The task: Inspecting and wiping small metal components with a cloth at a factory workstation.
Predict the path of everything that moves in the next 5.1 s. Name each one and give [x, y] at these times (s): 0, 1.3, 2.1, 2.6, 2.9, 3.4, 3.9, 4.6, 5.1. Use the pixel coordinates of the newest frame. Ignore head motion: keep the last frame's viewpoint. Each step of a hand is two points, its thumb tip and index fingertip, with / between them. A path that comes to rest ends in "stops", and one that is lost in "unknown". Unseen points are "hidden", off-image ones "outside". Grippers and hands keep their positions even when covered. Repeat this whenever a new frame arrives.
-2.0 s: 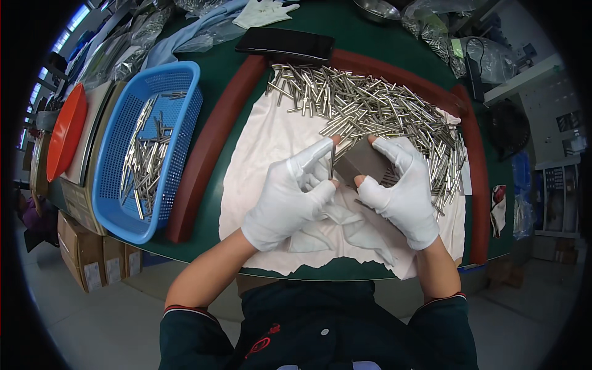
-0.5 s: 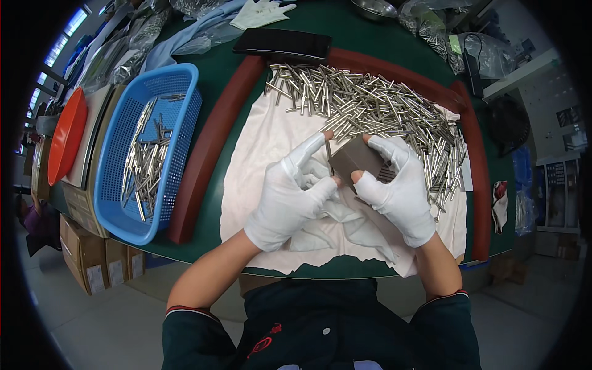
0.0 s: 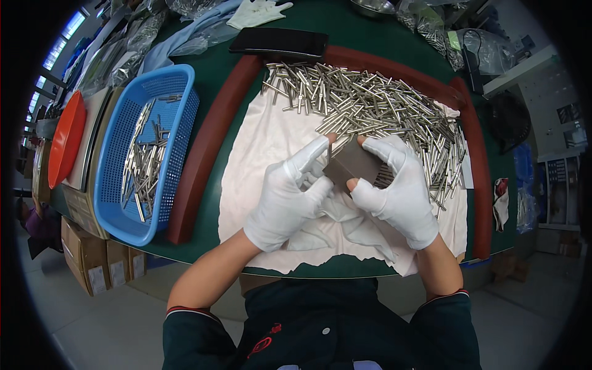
dark gray square block: [353, 164] [374, 136] [374, 136] [374, 138] [374, 139] [359, 141] [354, 148] [356, 148] [348, 153]
small steel pin: [329, 155] [328, 154] [330, 155] [327, 154] [325, 153] [328, 153] [332, 159] [332, 161] [329, 179]
left hand: [324, 182]/[329, 135] [332, 178]/[323, 132] [328, 182]/[331, 135] [330, 179]/[323, 134] [329, 179]/[319, 132] [327, 176]/[325, 152] [327, 184]/[328, 162] [329, 182]/[329, 164] [331, 191]/[336, 173]
right hand: [348, 186]/[360, 144] [350, 182]/[347, 167] [364, 169]/[359, 156] [374, 156]/[390, 118] [371, 162]/[398, 116] [368, 174]/[376, 111] [366, 179]/[365, 117] [366, 181]/[368, 115] [358, 185]/[357, 119]

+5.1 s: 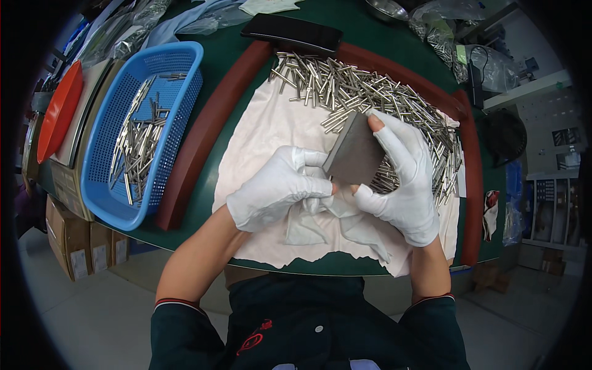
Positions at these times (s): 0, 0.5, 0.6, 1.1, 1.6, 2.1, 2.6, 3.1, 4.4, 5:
dark gray square block: [354, 150] [366, 143] [364, 145] [352, 143] [390, 125] [388, 126] [387, 127] hidden [401, 116] [401, 115]
small steel pin: [330, 175] [333, 156] [332, 156] [329, 150] [327, 145] [327, 146] [327, 145] [327, 143] hidden [335, 207]
small white wiping cloth: [333, 221] [333, 221] [333, 221] [333, 221] [333, 221] [333, 221] [333, 221] [333, 221] [350, 224] [346, 222]
left hand: [332, 187]/[336, 170] [328, 179]/[332, 163] [327, 179]/[330, 162] [335, 185]/[340, 170] [327, 170]/[332, 152] [328, 169]/[332, 155] [327, 168]/[331, 158] [320, 163]/[331, 154] [316, 220]/[327, 209] [327, 232]/[318, 203]
right hand: [359, 183]/[368, 117] [369, 178]/[382, 113] [367, 179]/[380, 114] [345, 183]/[376, 108] [379, 154]/[410, 104] stops

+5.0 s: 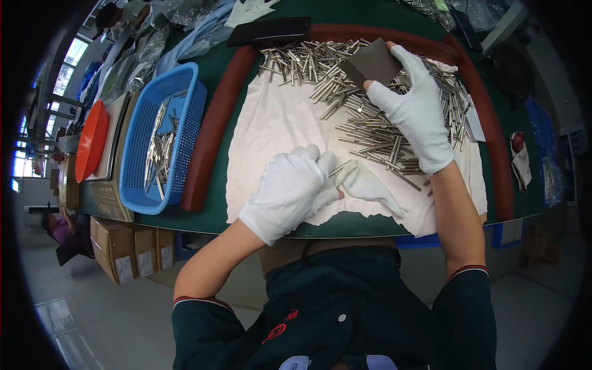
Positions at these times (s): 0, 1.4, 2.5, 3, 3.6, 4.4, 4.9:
dark gray square block: [372, 65] [422, 46] [412, 44] [412, 43] [371, 70] [355, 85] [351, 88]
small steel pin: [339, 168] [311, 143] hidden hidden hidden hidden hidden
small steel pin: hidden hidden hidden [333, 63] [310, 93] [322, 98] [330, 106]
small white wiping cloth: [357, 185] [339, 178] stops
left hand: [335, 194]/[321, 168] [293, 162]/[291, 158] [334, 94]/[337, 86] [328, 81]/[324, 82] [313, 111]/[303, 80] [323, 119]/[315, 86] [329, 128]/[329, 95]
right hand: [364, 86]/[388, 49] [408, 65]/[443, 33] [396, 63]/[437, 32] [399, 61]/[436, 29] [368, 99]/[391, 43] [360, 117]/[366, 56] [365, 120]/[357, 56]

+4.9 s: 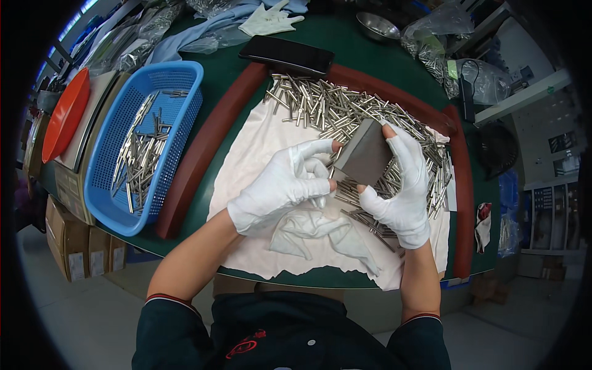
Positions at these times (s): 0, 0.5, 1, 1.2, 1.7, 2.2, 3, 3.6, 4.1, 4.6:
dark gray square block: [364, 154] [360, 154] [354, 159] [355, 159] [354, 160] [352, 161] [359, 157] [357, 157] [358, 156] [377, 147]
small steel pin: [336, 165] [335, 176] [334, 183] [332, 183] [332, 184] [336, 190] [337, 186] [336, 183] [336, 182] [333, 162]
left hand: [333, 189]/[335, 150] [337, 193]/[337, 153] [339, 200]/[345, 164] [337, 197]/[346, 161] [336, 198]/[345, 170] [340, 205]/[346, 180] [343, 198]/[344, 158] [337, 193]/[338, 154] [335, 191]/[341, 155] [335, 186]/[333, 147]
right hand: [364, 185]/[383, 127] [358, 186]/[383, 127] [353, 191]/[376, 130] [353, 191]/[376, 129] [353, 194]/[375, 130] [354, 195]/[375, 132] [353, 190]/[383, 129] [356, 189]/[380, 129] [352, 188]/[381, 129] [367, 178]/[402, 124]

